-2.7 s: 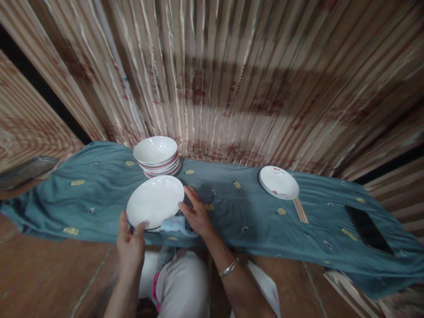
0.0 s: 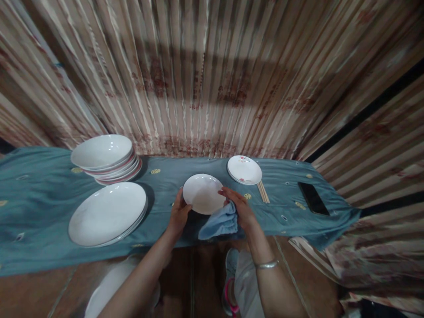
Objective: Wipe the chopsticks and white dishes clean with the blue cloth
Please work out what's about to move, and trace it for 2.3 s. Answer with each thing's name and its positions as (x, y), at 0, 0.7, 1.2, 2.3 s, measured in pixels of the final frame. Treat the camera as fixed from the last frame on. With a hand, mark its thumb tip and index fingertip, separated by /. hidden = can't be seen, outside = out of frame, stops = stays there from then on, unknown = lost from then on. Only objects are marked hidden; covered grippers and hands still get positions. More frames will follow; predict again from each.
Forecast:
blue cloth: (220, 223) (204, 205) (204, 201) (191, 205)
left hand: (192, 206)/(184, 187) (193, 205)/(186, 188) (190, 201)/(185, 188) (175, 193)/(187, 189)
right hand: (226, 192)/(222, 189) (213, 198)/(209, 192) (204, 214)/(200, 215) (196, 199)/(192, 202)

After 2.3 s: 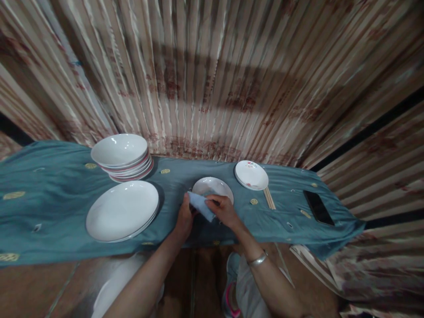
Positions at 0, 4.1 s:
left hand: (186, 193)/(196, 190) (198, 202)/(198, 191)

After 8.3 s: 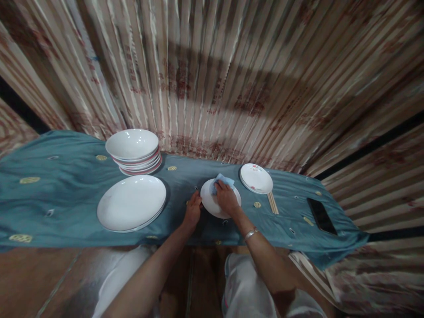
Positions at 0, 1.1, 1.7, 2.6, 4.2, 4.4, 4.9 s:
blue cloth: (223, 184) (211, 201) (217, 192) (226, 207) (231, 187) (234, 190) (231, 209)
right hand: (218, 194)/(213, 185) (213, 207)/(206, 204) (217, 196)/(212, 193) (225, 213)/(219, 212) (228, 194)/(223, 190) (230, 198)/(227, 196) (229, 214)/(224, 211)

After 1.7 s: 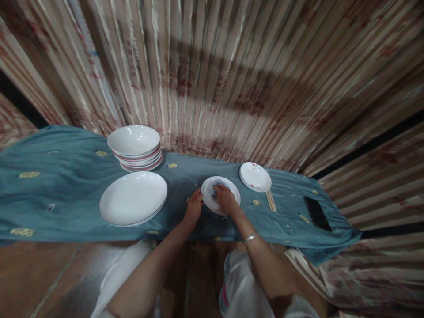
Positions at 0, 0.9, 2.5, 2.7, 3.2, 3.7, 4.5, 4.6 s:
blue cloth: (217, 190) (226, 204) (231, 184) (234, 187) (230, 206) (207, 206) (254, 196) (258, 197)
right hand: (217, 193)/(211, 190) (224, 210)/(218, 209) (227, 192)/(223, 187) (230, 195)/(226, 193) (228, 210)/(223, 208) (213, 209)/(206, 204) (260, 200)/(261, 200) (263, 201)/(265, 199)

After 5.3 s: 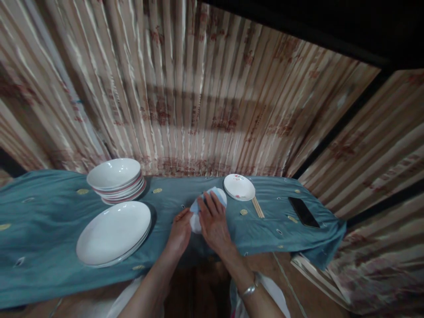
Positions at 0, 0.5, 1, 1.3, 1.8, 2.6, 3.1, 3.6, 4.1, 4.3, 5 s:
plain white dish: (208, 209) (204, 210) (206, 207) (207, 206) (206, 204) (197, 212) (196, 213) (203, 208) (201, 209) (200, 210) (206, 207)
blue cloth: (202, 202) (213, 190) (222, 194) (221, 193) (197, 200) (206, 199) (204, 213) (203, 204) (213, 206) (207, 214) (193, 205)
right hand: (202, 212)/(198, 197) (216, 196)/(215, 186) (224, 196)/(222, 191) (223, 193)/(221, 188) (197, 210)/(193, 196) (209, 204)/(208, 194) (204, 223)/(205, 208) (201, 215)/(203, 198) (211, 216)/(216, 200) (207, 225)/(208, 209) (192, 215)/(186, 203)

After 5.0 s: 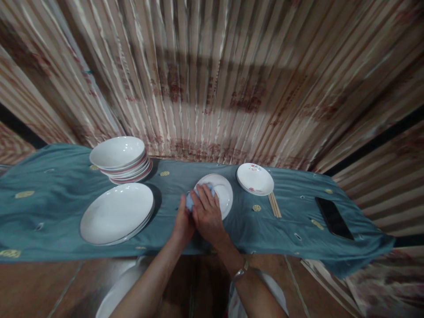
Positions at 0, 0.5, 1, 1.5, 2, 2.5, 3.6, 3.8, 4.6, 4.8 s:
blue cloth: (197, 195) (211, 183) (229, 187) (223, 198) (217, 212) (200, 215) (196, 211) (200, 218) (224, 197) (220, 189)
left hand: (186, 195)/(197, 189) (197, 197)/(203, 192) (194, 198)/(199, 192) (189, 201)/(196, 194) (188, 203)/(195, 197) (190, 205)/(195, 197) (182, 205)/(196, 200) (190, 206)/(196, 200) stops
right hand: (196, 206)/(190, 192) (217, 187)/(214, 175) (232, 191)/(230, 182) (223, 205)/(228, 194) (214, 225)/(222, 207) (209, 227)/(198, 212) (200, 225)/(188, 215) (210, 230)/(196, 218) (226, 201)/(223, 192) (224, 190)/(220, 190)

